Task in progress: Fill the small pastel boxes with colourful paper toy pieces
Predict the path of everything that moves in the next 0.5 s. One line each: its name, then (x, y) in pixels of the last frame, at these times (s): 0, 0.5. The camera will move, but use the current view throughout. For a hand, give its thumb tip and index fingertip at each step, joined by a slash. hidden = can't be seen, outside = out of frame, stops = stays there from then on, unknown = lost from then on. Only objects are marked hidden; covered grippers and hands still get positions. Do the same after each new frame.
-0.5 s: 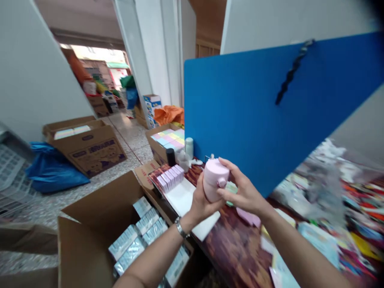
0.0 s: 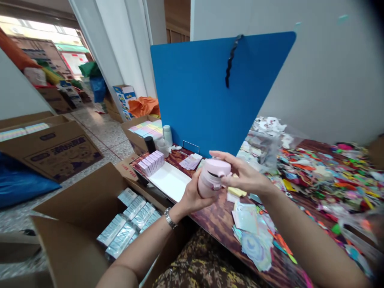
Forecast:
pink flip-top thermos: (212, 178) (229, 196)
left hand: (218, 198)/(203, 165) (239, 228)/(218, 175)
right hand: (218, 178)/(210, 152) (252, 172)/(217, 178)

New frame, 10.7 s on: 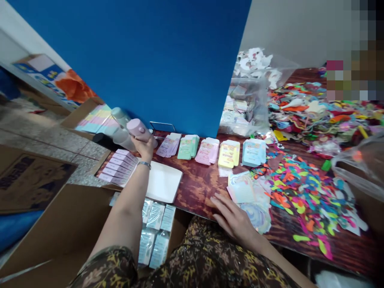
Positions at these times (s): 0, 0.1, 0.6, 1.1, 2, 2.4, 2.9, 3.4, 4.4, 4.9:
small pastel green box: hidden hidden (191, 141) (228, 162) (248, 185) (244, 186) (248, 178) (224, 174) (234, 188) (247, 192)
pastel paper card: hidden hidden hidden hidden hidden hidden hidden (240, 189) (244, 183) (255, 188)
right hand: (217, 214)/(210, 199) (217, 214)/(210, 200) (224, 219)/(215, 206) (242, 177)/(242, 161) (266, 183)/(255, 175) (255, 189)/(245, 182) (265, 178)/(261, 167) (248, 196)/(249, 186) (316, 200)/(306, 190) (338, 213)/(344, 205)

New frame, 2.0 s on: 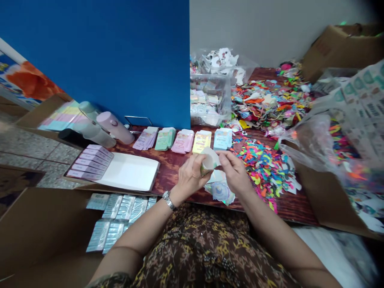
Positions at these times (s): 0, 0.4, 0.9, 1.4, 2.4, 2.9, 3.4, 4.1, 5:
small pastel green box: (208, 162) (205, 163) (210, 158) (192, 157) (203, 169) (214, 172) (216, 174) (225, 173) (213, 170)
pastel paper card: hidden hidden hidden (212, 172) (211, 164) (221, 168) (223, 169) hidden (220, 165)
small yellow toy piece: hidden hidden hidden hidden hidden hidden (261, 179) (244, 169) hidden
left hand: (211, 171)/(206, 155) (211, 170)/(198, 146) (217, 181)/(193, 145) (201, 169)/(189, 150) (208, 176)/(201, 158) (218, 181)/(212, 161) (219, 183)/(213, 163) (223, 181)/(221, 162) (217, 179)/(209, 161)
right hand: (219, 157)/(213, 152) (211, 164)/(204, 159) (222, 155)/(220, 147) (218, 178)/(219, 169) (262, 170)/(257, 164) (284, 181)/(288, 176) (264, 176)/(263, 172) (248, 169)/(246, 170) (232, 153)/(234, 148)

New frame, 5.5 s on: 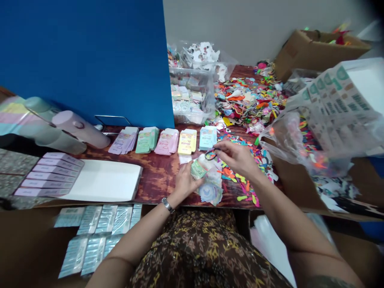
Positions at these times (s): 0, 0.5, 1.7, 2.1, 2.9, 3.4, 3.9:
small pastel green box: (198, 170) (196, 171) (191, 173) (195, 175) (194, 174) (191, 177) (140, 185)
left hand: (202, 178)/(194, 161) (203, 179)/(187, 154) (204, 181)/(186, 156) (205, 183)/(190, 157) (203, 183)/(191, 158) (199, 182)/(186, 159) (151, 189)/(135, 173)
right hand: (216, 153)/(212, 149) (209, 172)/(203, 166) (203, 170)/(197, 161) (201, 170)/(199, 169) (204, 173)/(200, 170) (200, 179)/(192, 168) (186, 187)/(182, 173)

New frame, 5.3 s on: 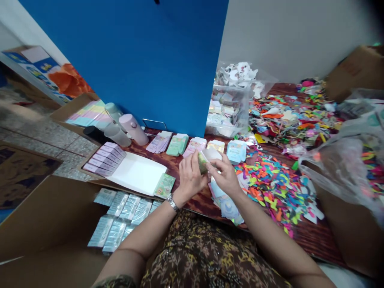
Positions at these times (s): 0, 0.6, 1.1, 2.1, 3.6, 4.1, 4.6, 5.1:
small pastel green box: (205, 160) (213, 169) (212, 170) (206, 168) (224, 182) (224, 182) (223, 181) (230, 183)
pastel paper card: hidden hidden hidden (219, 185) (233, 177) (233, 178) (232, 177) (238, 180)
left hand: (207, 170)/(197, 150) (216, 179)/(211, 161) (214, 179)/(206, 155) (212, 181)/(202, 158) (227, 190)/(222, 170) (226, 191)/(223, 170) (227, 190)/(222, 170) (231, 192)/(228, 172)
right hand: (208, 163)/(205, 162) (223, 169)/(218, 165) (218, 170)/(213, 167) (224, 194)/(223, 179) (292, 204)/(299, 202) (300, 205)/(304, 199) (310, 200)/(308, 199) (279, 177)/(277, 179)

